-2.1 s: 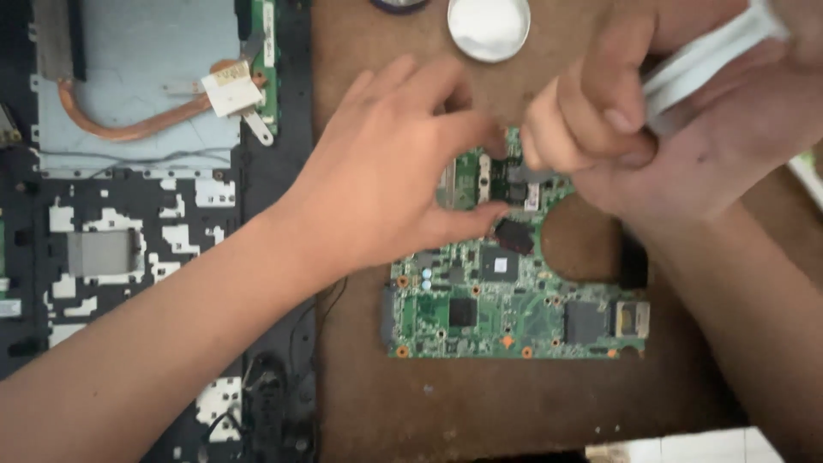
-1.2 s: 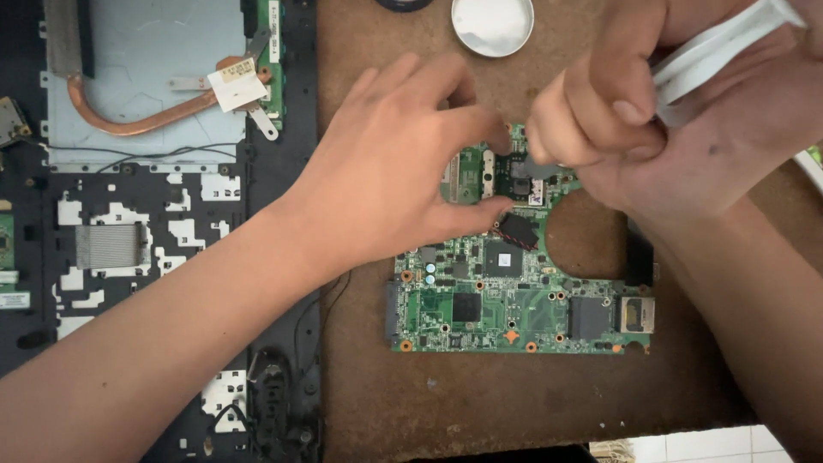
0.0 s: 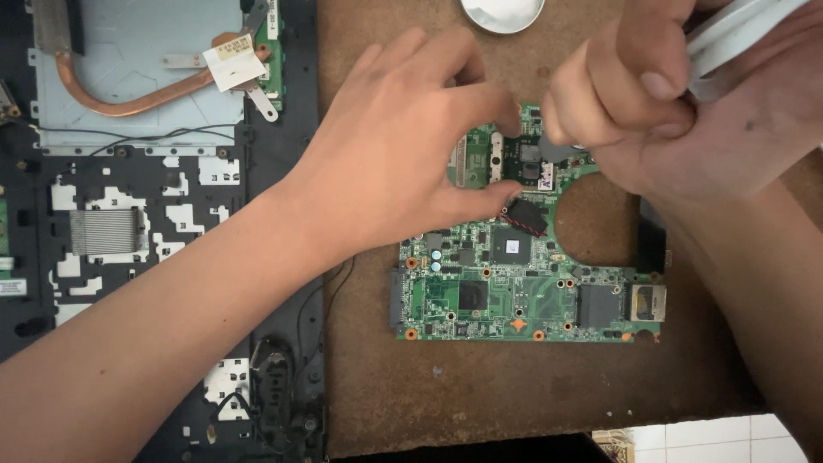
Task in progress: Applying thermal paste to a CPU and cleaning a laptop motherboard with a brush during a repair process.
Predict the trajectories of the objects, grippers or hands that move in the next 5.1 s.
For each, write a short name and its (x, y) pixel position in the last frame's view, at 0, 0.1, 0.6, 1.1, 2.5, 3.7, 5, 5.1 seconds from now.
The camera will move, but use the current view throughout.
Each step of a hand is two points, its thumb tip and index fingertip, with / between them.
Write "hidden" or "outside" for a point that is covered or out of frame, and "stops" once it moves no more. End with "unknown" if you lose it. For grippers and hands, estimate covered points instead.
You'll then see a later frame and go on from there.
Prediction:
thermal paste syringe: (703, 62) (700, 62) (709, 60) (695, 65) (736, 51) (785, 38) (723, 68) (721, 68)
right hand: outside/(659, 91) (815, 50)/(658, 94) (813, 50)/(663, 100) (797, 66)/(657, 99) (806, 27)/(690, 92) outside/(781, 29) (720, 35)/(721, 64) (717, 40)/(714, 65)

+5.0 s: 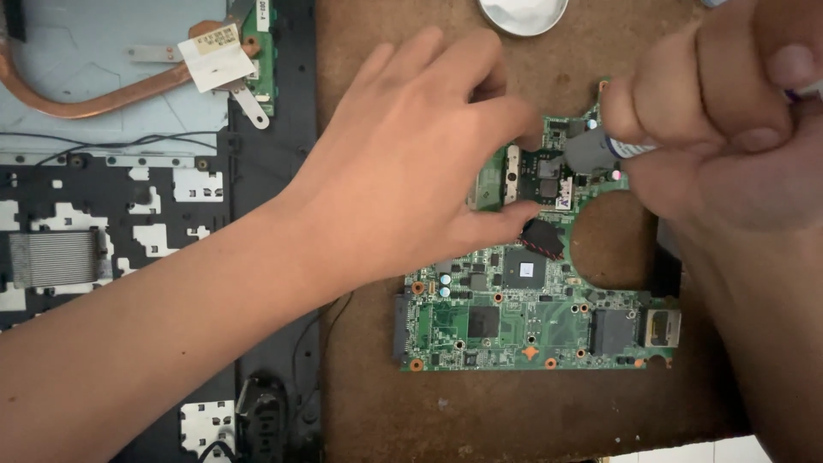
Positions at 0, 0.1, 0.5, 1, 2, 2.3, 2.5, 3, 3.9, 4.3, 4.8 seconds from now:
thermal paste syringe: (797, 94) (796, 95) (792, 96) (782, 98) (807, 88) (788, 89) (801, 95) outside outside outside outside
left hand: (533, 215)/(519, 146) (532, 217)/(519, 145) (532, 217)/(520, 144) (530, 216)/(520, 147) (533, 214)/(522, 146) (532, 217)/(520, 151) (534, 213)/(521, 147) (533, 210)/(515, 140) (533, 204)/(519, 134) (532, 208)/(515, 135) (535, 212)/(530, 130)
right hand: (800, 57)/(791, 89) (797, 62)/(786, 90) (793, 53)/(781, 92) (778, 65)/(766, 93) (793, 52)/(791, 90) outside/(757, 86) (791, 73)/(783, 102) outside/(791, 73) outside/(809, 66) outside/(809, 72) unknown

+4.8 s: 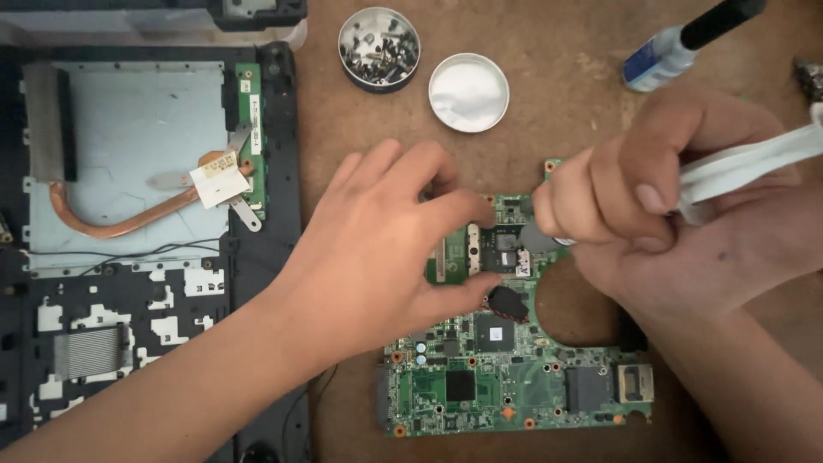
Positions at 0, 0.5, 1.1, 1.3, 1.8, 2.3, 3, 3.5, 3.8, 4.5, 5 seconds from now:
thermal paste syringe: (694, 188) (685, 193) (675, 203) (675, 204) (679, 202) (702, 203) (675, 208) (672, 208) (689, 204) (674, 205) (670, 207)
right hand: (769, 175)/(655, 209) (776, 154)/(651, 210) (762, 192)/(646, 211) (764, 199)/(642, 212) (748, 194)/(652, 209) (702, 204)/(667, 209) (688, 223)/(648, 218) (685, 214)/(638, 222) (699, 209)/(656, 210) (682, 220)/(644, 212) (691, 217)/(642, 212)

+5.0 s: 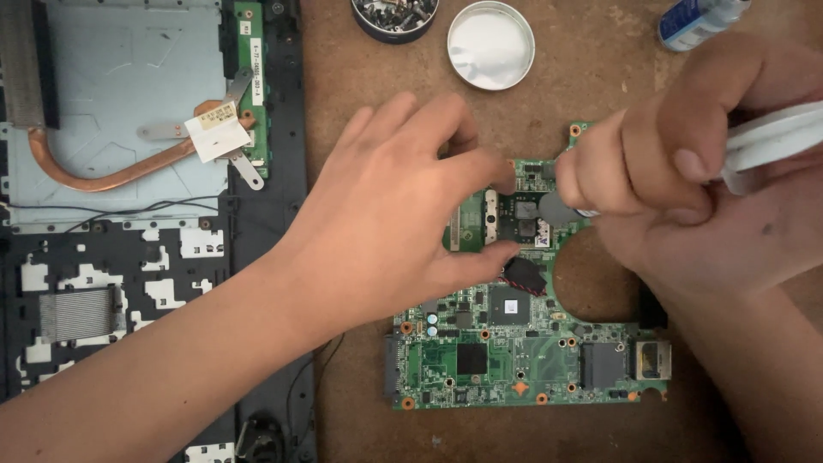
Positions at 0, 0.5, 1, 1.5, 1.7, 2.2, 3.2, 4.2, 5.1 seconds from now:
thermal paste syringe: (741, 152) (758, 155) (746, 161) (742, 161) (742, 162) (744, 156) (736, 153) (756, 143) (740, 138)
right hand: (779, 156)/(697, 164) (781, 164)/(717, 166) (774, 176)/(706, 174) (772, 170)/(704, 172) (764, 167)/(706, 169) (751, 168)/(707, 170) (770, 157)/(694, 168) (753, 143)/(717, 155) (792, 118)/(695, 149)

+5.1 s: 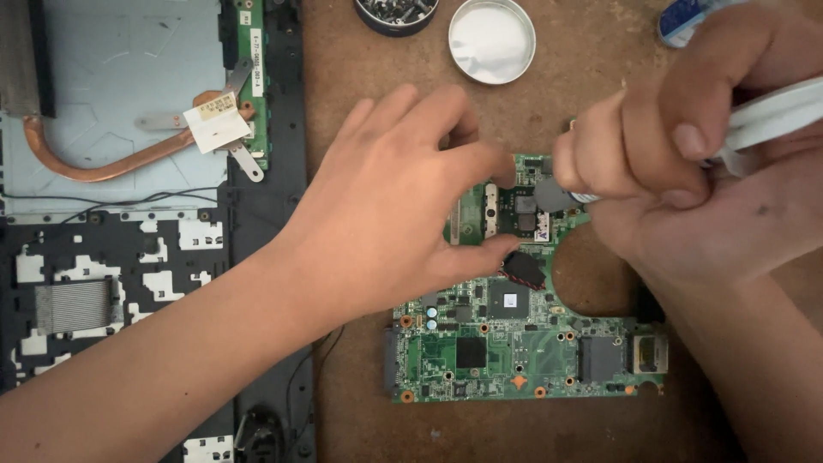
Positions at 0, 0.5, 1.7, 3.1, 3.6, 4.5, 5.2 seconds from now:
thermal paste syringe: (739, 132) outside (819, 118) (750, 189) (738, 188) (723, 198) (743, 197)
right hand: (792, 111)/(694, 144) outside outside outside/(727, 165) outside/(719, 164) (787, 191)/(704, 185) (761, 162)/(732, 174)

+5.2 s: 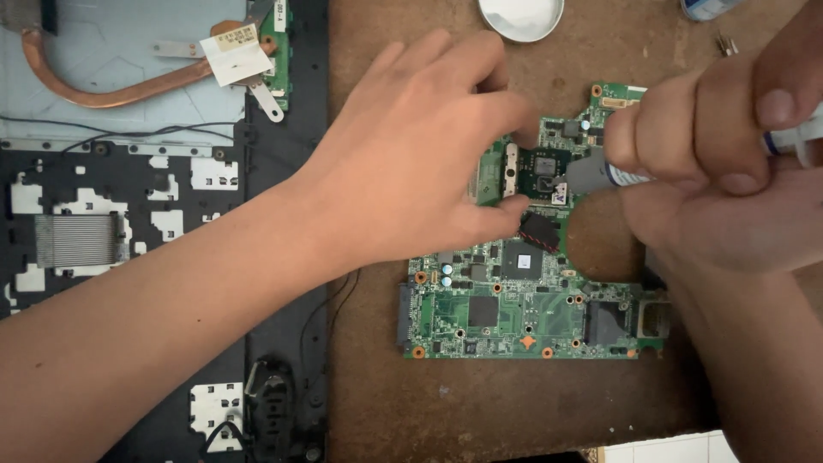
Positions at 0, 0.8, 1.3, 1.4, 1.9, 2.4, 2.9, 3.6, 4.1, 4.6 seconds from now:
thermal paste syringe: (784, 139) (807, 132) (753, 138) (745, 139) (737, 138) (742, 136) (751, 139) (746, 141) (748, 145) (737, 143)
right hand: (810, 100)/(772, 119) (819, 103)/(802, 123) (777, 110)/(743, 124) (771, 116)/(738, 124) (788, 114)/(726, 119) (774, 110)/(726, 115) (795, 114)/(735, 122) (794, 124)/(731, 122) (805, 168)/(734, 131) (796, 142)/(723, 124)

